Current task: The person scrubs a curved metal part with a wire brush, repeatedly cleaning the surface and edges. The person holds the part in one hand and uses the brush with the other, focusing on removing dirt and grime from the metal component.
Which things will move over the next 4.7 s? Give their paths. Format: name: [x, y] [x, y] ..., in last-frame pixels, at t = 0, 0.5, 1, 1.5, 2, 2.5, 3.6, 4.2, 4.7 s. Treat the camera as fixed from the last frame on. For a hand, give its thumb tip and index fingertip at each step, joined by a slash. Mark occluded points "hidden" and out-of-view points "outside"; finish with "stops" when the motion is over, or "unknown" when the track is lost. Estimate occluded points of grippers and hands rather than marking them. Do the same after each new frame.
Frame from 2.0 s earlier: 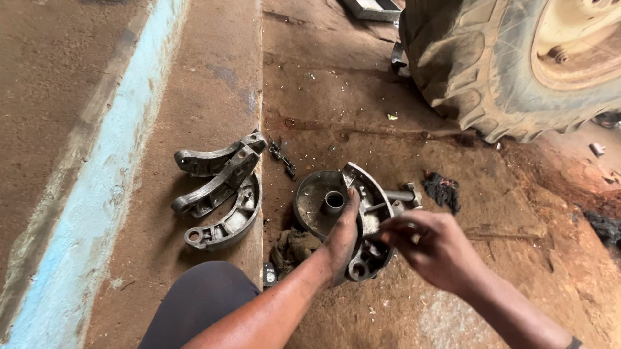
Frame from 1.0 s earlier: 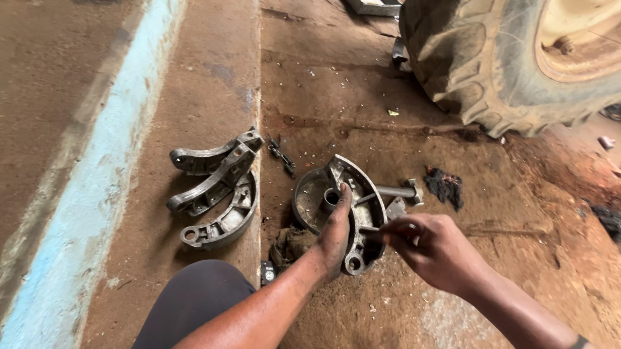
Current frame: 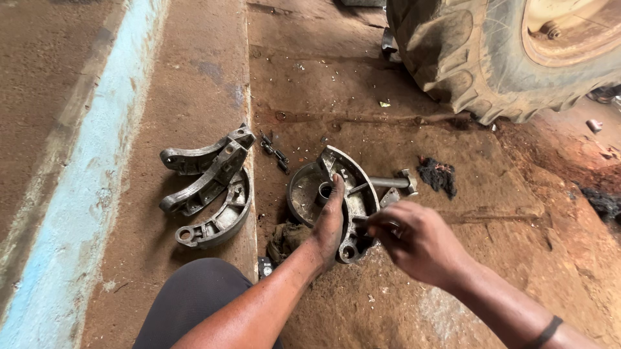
curved metal brake shoe: [357, 202] [356, 205] [355, 203] [361, 205] [361, 202] [363, 203] [361, 206] [362, 207] [374, 212]
thin flat metal scraper: [364, 220] [365, 220] [364, 218] [367, 223] [368, 219] [371, 220] [368, 225] [368, 228] [379, 205]
left hand: [335, 179]/[338, 182] [335, 176]/[372, 193] [330, 175]/[367, 194] [339, 175]/[371, 187] [340, 176]/[340, 183] [339, 179]/[369, 188] [339, 179]/[350, 189] [338, 176]/[380, 196] [358, 185]/[382, 194]
right hand: [372, 230]/[366, 228] [376, 224]/[372, 220] [372, 233]/[373, 230] [373, 232]/[374, 235] [378, 225]/[373, 231] [385, 223]/[378, 220] [372, 237]/[367, 233] [375, 239]/[369, 234] [387, 212]/[389, 217]

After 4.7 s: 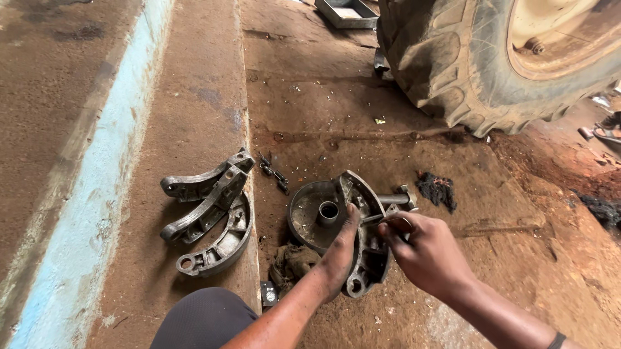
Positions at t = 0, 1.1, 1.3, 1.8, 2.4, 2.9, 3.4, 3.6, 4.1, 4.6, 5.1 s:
curved metal brake shoe: [371, 231] [375, 240] [377, 240] [374, 240] [373, 237] [369, 233] [373, 238] [378, 242] [381, 249] [381, 247] [377, 241]
thin flat metal scraper: [375, 223] [383, 248] [383, 230] [390, 236] [383, 231] [373, 232] [375, 228] [379, 221] [382, 241] [384, 227] [380, 227]
left hand: [352, 205]/[378, 212] [357, 210]/[385, 217] [357, 210]/[383, 220] [356, 209]/[390, 218] [354, 208]/[389, 224] [354, 206]/[385, 219] [351, 208]/[378, 217] [353, 210]/[389, 228] [361, 214]/[391, 230] [357, 218]/[390, 238] [354, 216]/[386, 245]
right hand: [384, 231]/[385, 234] [394, 253]/[387, 250] [393, 245]/[387, 242] [393, 249]/[391, 242] [392, 241]/[389, 237] [376, 248]/[372, 241] [384, 237]/[382, 232] [392, 230]/[387, 225] [392, 247]/[382, 241] [392, 235]/[380, 228] [393, 234]/[389, 227]

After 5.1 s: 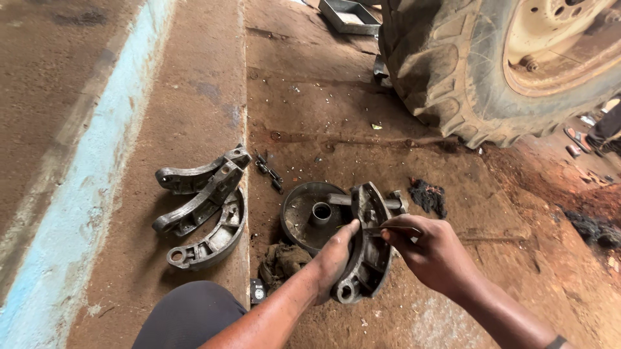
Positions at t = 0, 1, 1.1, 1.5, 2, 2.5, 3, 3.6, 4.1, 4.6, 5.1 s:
curved metal brake shoe: [372, 245] [366, 258] [365, 257] [372, 266] [372, 269] [371, 268] [371, 271] [370, 268] [365, 264] [369, 265] [370, 265]
thin flat metal scraper: [376, 231] [365, 230] [366, 230] [377, 223] [388, 224] [377, 231] [391, 234] [377, 233] [370, 230] [378, 231] [377, 235]
left hand: [351, 219]/[380, 249] [346, 215]/[378, 228] [343, 213]/[377, 224] [355, 220]/[387, 234] [357, 225]/[382, 239] [358, 222]/[383, 240] [362, 226]/[382, 245] [355, 218]/[385, 245] [344, 217]/[385, 228] [352, 219]/[384, 235] [352, 219]/[388, 236]
right hand: [388, 239]/[384, 231] [373, 236]/[367, 228] [373, 241]/[369, 233] [386, 228]/[384, 220] [394, 229]/[390, 225] [385, 236]/[379, 233] [400, 234]/[397, 226] [388, 229]/[387, 229] [383, 223]/[382, 222] [387, 223]/[385, 224] [389, 228]/[384, 226]

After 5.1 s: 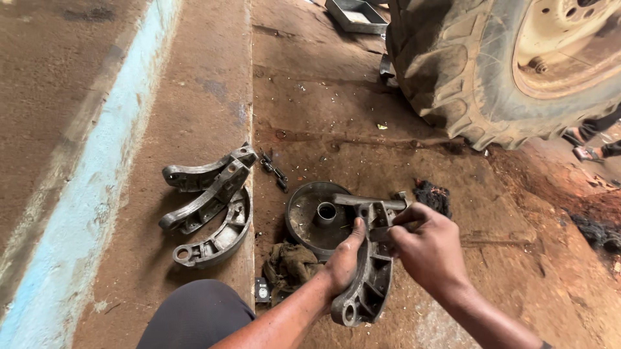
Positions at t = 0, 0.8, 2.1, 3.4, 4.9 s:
curved metal brake shoe: [375, 265] [374, 265] [372, 265] [367, 256] [356, 248]
thin flat metal scraper: [382, 235] [385, 233] [379, 228] [382, 217] [386, 222]
left hand: [357, 218]/[392, 236] [359, 222]/[388, 244] [360, 214]/[390, 238] [355, 209]/[380, 221] [352, 201]/[378, 221]

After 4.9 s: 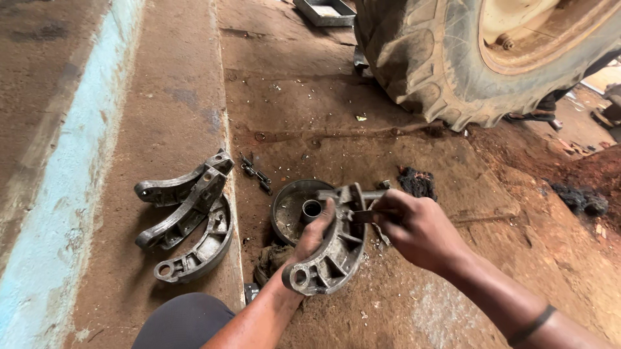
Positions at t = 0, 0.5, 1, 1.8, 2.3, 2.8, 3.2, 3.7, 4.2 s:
curved metal brake shoe: [339, 245] [343, 251] [342, 246] [340, 244] [334, 234] [333, 232] [336, 238] [328, 225] [336, 233]
thin flat metal scraper: [366, 216] [364, 215] [366, 234] [367, 217] [364, 224] [352, 254] [354, 242] [342, 254] [357, 257]
left hand: [330, 198]/[358, 215] [338, 203]/[358, 216] [343, 211]/[358, 224] [340, 211]/[359, 223] [329, 201]/[346, 216] [329, 199]/[342, 220] [334, 206]/[345, 220] [320, 199]/[333, 215] [335, 203]/[344, 220]
right hand: [378, 216]/[376, 216] [378, 217]/[363, 203] [379, 235]/[369, 230] [383, 219]/[377, 213] [380, 230]/[372, 225] [366, 257]/[345, 253] [372, 246]/[356, 240] [367, 259]/[348, 248] [371, 261]/[350, 255]

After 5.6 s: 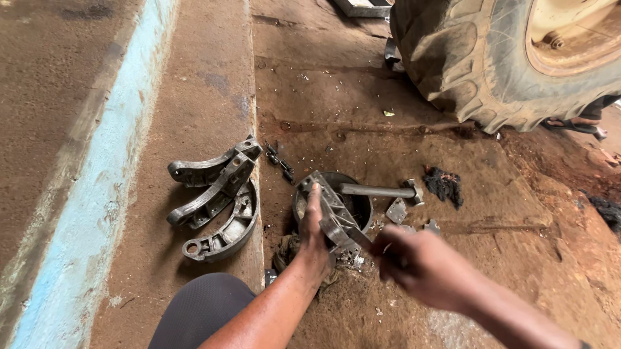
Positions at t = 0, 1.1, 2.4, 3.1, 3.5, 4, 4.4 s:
curved metal brake shoe: [332, 213] [344, 215] [366, 234] stops
thin flat metal scraper: [361, 239] [395, 228] [358, 255] [362, 254] [359, 247] [368, 224] [366, 226]
left hand: [311, 190]/[334, 203] [334, 201]/[304, 215] [338, 195]/[385, 227] [334, 194]/[386, 232] [330, 189]/[388, 217] [337, 186]/[388, 213] [334, 193]/[381, 210]
right hand: [376, 263]/[369, 257] [397, 240]/[402, 244] [374, 263]/[361, 257] [378, 261]/[368, 254] [372, 247]/[365, 244] [382, 235]/[374, 228] [379, 242]/[375, 247]

